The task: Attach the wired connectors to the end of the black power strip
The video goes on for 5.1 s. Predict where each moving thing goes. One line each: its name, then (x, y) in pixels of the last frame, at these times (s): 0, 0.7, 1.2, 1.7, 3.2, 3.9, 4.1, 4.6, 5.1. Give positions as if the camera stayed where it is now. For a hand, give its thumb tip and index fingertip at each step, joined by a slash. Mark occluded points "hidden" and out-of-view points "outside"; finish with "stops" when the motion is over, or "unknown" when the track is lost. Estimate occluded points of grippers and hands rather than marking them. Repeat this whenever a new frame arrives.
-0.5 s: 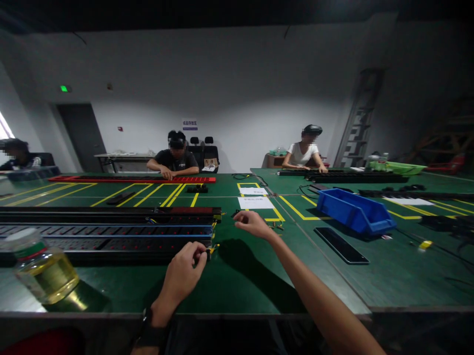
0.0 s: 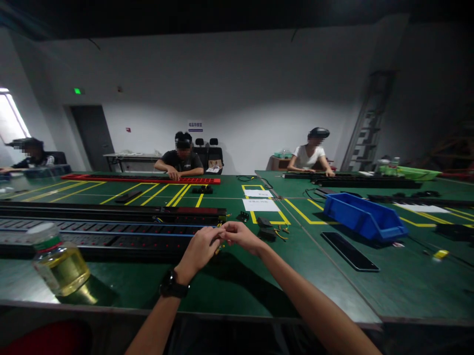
left hand: (220, 239)/(226, 233) (219, 236)/(219, 238) (218, 239)/(216, 243) (218, 237)/(217, 241) (220, 250)/(217, 247) stops
right hand: (221, 235)/(220, 233) (223, 248)/(222, 248) stops

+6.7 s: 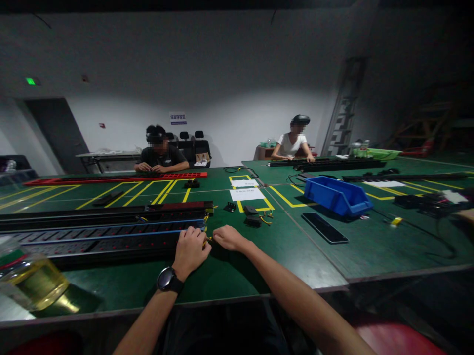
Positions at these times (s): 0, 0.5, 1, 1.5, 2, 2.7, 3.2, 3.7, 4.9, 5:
right hand: (215, 236)/(217, 243) (216, 237)/(216, 244) (216, 236)/(216, 244) (216, 236)/(216, 243) (215, 237)/(216, 243) (216, 236)/(216, 243) (216, 236)/(215, 243) (216, 237)/(214, 243) (235, 221)/(232, 221) (243, 217)/(242, 215)

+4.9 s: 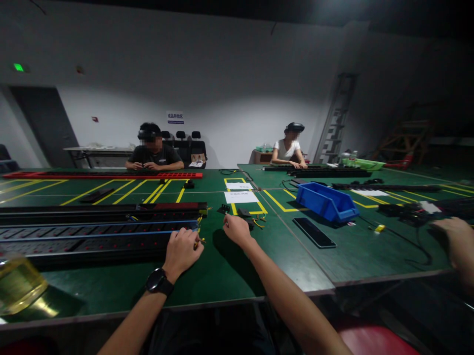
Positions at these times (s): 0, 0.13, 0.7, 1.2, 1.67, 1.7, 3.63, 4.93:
black connector block with wires: (250, 225) hidden hidden hidden (242, 214) (241, 213) (248, 225) (209, 237)
right hand: (228, 224)/(226, 224) (237, 220)/(236, 218) (240, 219)/(238, 218) (238, 222)/(239, 222) (241, 208)/(238, 206) (242, 207)/(239, 205) (255, 212)/(254, 214) (209, 246)/(205, 236)

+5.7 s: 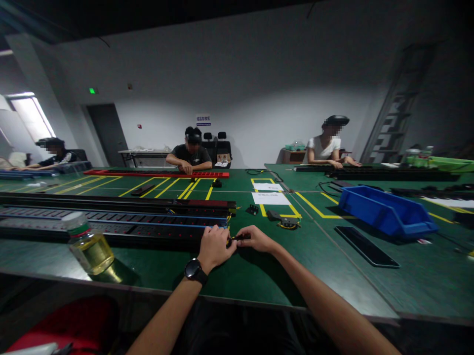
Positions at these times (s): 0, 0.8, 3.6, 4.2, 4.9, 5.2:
black connector block with wires: (239, 238) (236, 239) (230, 242) (230, 242) (233, 236) (232, 237)
right hand: (235, 245)/(234, 241) (237, 239)/(234, 237) (234, 236)/(234, 235) (234, 236)/(234, 235) (257, 218)/(255, 213) (286, 217)/(284, 213)

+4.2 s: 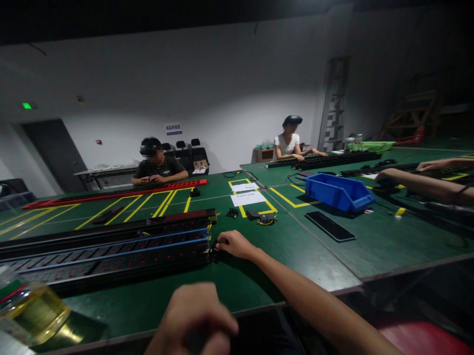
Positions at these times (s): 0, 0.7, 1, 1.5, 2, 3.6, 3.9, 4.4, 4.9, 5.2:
short yellow wire: hidden hidden hidden hidden hidden (271, 215) (268, 206) (220, 230) (226, 234) (219, 224)
left hand: (215, 294)/(224, 287) (215, 252)/(215, 242) (214, 252)/(215, 245) (213, 252)/(215, 245) (213, 252)/(215, 246) (213, 252)/(214, 246) (214, 253)/(214, 246) (218, 236)/(219, 230) (224, 229)/(225, 232) (218, 224)/(217, 226)
right hand: (217, 247)/(217, 246) (238, 223)/(235, 218) (264, 216)/(263, 211) (252, 222)/(251, 225) (242, 222)/(241, 223) (274, 219)/(273, 217) (264, 208)/(264, 205) (221, 234)/(222, 225) unknown

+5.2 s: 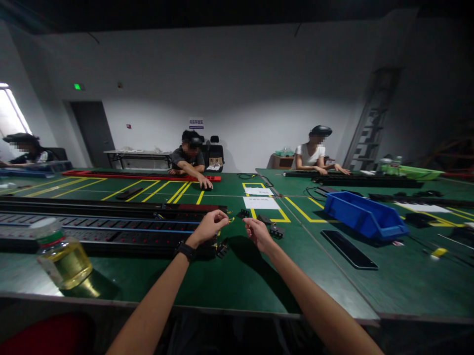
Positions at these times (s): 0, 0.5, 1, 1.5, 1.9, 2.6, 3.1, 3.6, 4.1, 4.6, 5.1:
short yellow wire: (230, 220) (221, 219) (219, 222) (220, 223) (220, 223) (218, 224) (219, 225) (222, 223) (223, 224) (223, 226) (222, 230)
left hand: (230, 220)/(228, 222) (221, 218)/(218, 220) (218, 217)/(217, 219) (217, 222)/(218, 222) (217, 225)/(218, 226) (215, 225)/(215, 227) (215, 228)/(216, 228) (220, 231)/(220, 233) (220, 231)/(221, 229) (219, 230)/(220, 230) (216, 229)/(219, 228)

